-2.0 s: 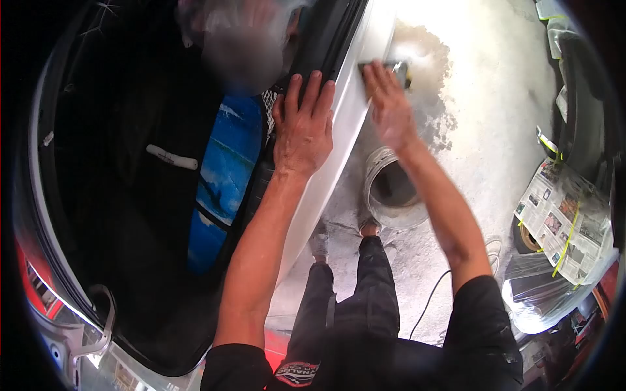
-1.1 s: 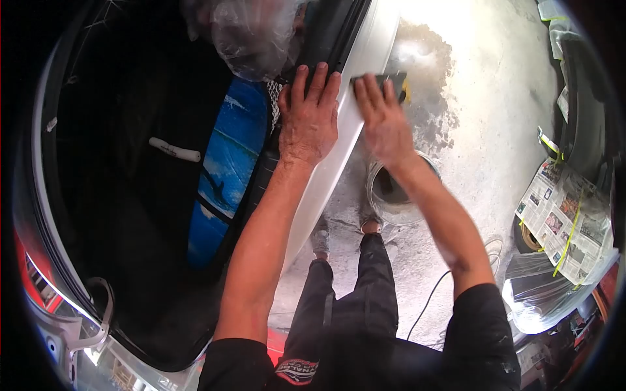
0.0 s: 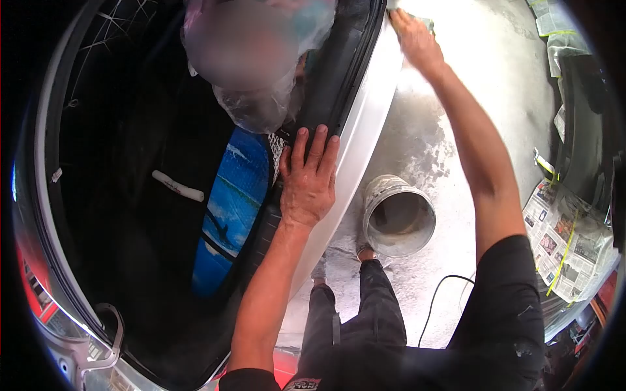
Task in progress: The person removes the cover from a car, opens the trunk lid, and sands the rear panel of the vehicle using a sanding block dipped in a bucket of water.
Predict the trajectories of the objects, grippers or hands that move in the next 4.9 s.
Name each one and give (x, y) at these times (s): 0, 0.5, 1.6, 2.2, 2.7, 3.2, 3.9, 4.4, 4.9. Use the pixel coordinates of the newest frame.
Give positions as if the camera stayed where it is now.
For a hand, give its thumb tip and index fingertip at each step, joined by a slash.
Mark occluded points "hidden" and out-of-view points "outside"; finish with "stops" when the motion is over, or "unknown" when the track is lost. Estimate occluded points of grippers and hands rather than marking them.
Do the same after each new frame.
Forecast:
yellow sanding block wrapped in dark sandpaper: (415, 24) (414, 13) (417, 21) (412, 36) (415, 20) (411, 50) (413, 36) (414, 43) (410, 73)
right hand: (405, 29)/(394, 12) (406, 21)/(391, 2) (409, 30)/(395, 10) (399, 44)/(390, 25) (410, 33)/(396, 10) (393, 60)/(387, 38) (404, 41)/(389, 23) (407, 51)/(399, 29) (403, 79)/(391, 57)

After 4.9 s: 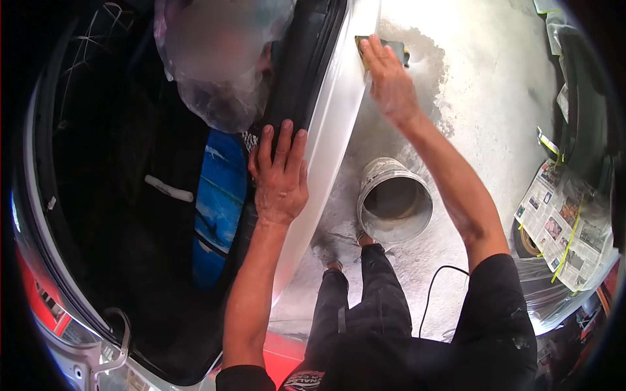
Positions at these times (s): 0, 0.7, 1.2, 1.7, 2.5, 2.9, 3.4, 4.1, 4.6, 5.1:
yellow sanding block wrapped in dark sandpaper: (383, 53) (378, 49) (366, 92) (359, 114) (376, 42) (381, 5) (380, 1) (359, 60) outside outside
left hand: (300, 160)/(301, 132) (299, 162)/(302, 133) (298, 163)/(300, 133) (301, 164)/(301, 133) (307, 162)/(301, 129) (315, 157)/(303, 126) stops
right hand: (376, 60)/(360, 38) (367, 68)/(352, 42) (364, 109)/(344, 82) (360, 136)/(336, 110) (378, 60)/(356, 43) (384, 24)/(361, 5) (380, 18)/(358, 6) (375, 79)/(345, 72) outside outside

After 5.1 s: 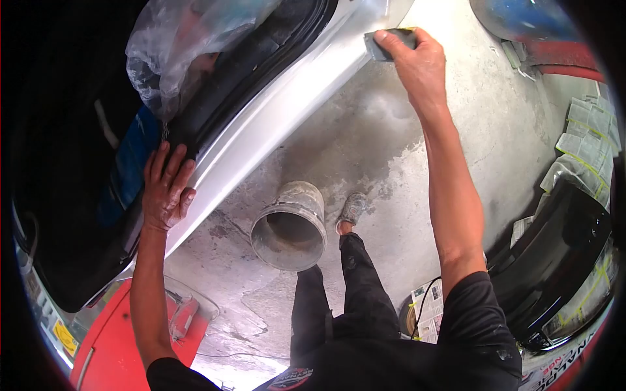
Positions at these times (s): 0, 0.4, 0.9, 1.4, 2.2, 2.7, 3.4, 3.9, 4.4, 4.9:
yellow sanding block wrapped in dark sandpaper: (389, 44) (389, 26) (400, 21) (400, 2) (391, 34) (381, 12) (397, 32) (419, 50) (378, 41) (389, 52)
right hand: (377, 38)/(387, 42) (375, 18)/(391, 25) (382, 16)/(406, 21) outside/(406, 1) (375, 26)/(394, 41) (363, 12)/(388, 18) (376, 24)/(395, 28) (412, 24)/(418, 26) (378, 58)/(364, 31) (373, 64)/(359, 34)

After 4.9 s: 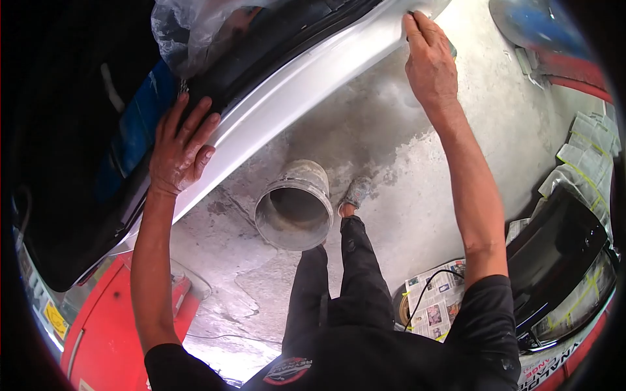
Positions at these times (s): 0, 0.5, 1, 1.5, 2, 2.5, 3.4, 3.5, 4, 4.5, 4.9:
yellow sanding block wrapped in dark sandpaper: (433, 37) (394, 59) (376, 64) (437, 27) (361, 75) (325, 98) (363, 64) (391, 45) (319, 78) (366, 45) (339, 66)
right hand: (417, 45)/(408, 16) (370, 65)/(357, 40) (355, 87)/(337, 59) (417, 34)/(401, 2) (336, 95)/(324, 66) (308, 123)/(287, 98) (345, 91)/(326, 65) (375, 61)/(353, 36) (299, 114)/(281, 97) (359, 69)/(337, 56) (332, 91)/(316, 75)

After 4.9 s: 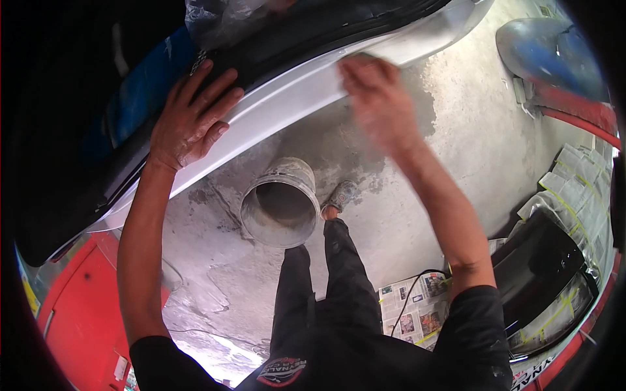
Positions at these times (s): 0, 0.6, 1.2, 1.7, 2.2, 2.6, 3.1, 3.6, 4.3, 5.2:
yellow sanding block wrapped in dark sandpaper: (370, 68) (440, 36) (436, 48) (452, 50) (303, 114) (236, 151) (211, 163) (243, 145) (419, 63) (444, 59)
right hand: (358, 90)/(347, 72) (430, 53)/(426, 24) (427, 62)/(419, 33) (441, 60)/(429, 30) (278, 143)/(265, 119) (228, 177)/(206, 158) (209, 192)/(185, 179) (230, 175)/(211, 154) (405, 79)/(394, 50) (433, 71)/(428, 43)

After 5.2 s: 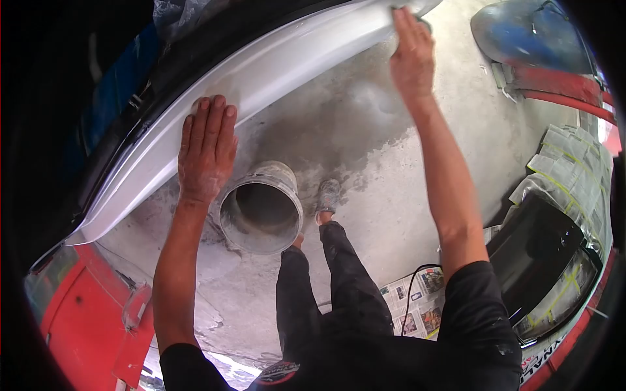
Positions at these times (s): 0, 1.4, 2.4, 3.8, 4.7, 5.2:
yellow sanding block wrapped in dark sandpaper: (414, 24) (295, 167) (272, 156) (201, 159) (195, 160) (189, 165)
left hand: (232, 137)/(230, 105) (211, 159)/(194, 131) (153, 205)/(128, 190) (95, 173)/(84, 172) (97, 171)/(83, 166) unknown
right hand: (405, 40)/(395, 9) (295, 164)/(286, 140) (275, 160)/(228, 139) (213, 152)/(182, 147) (204, 156)/(181, 151) (201, 159)/(171, 149)

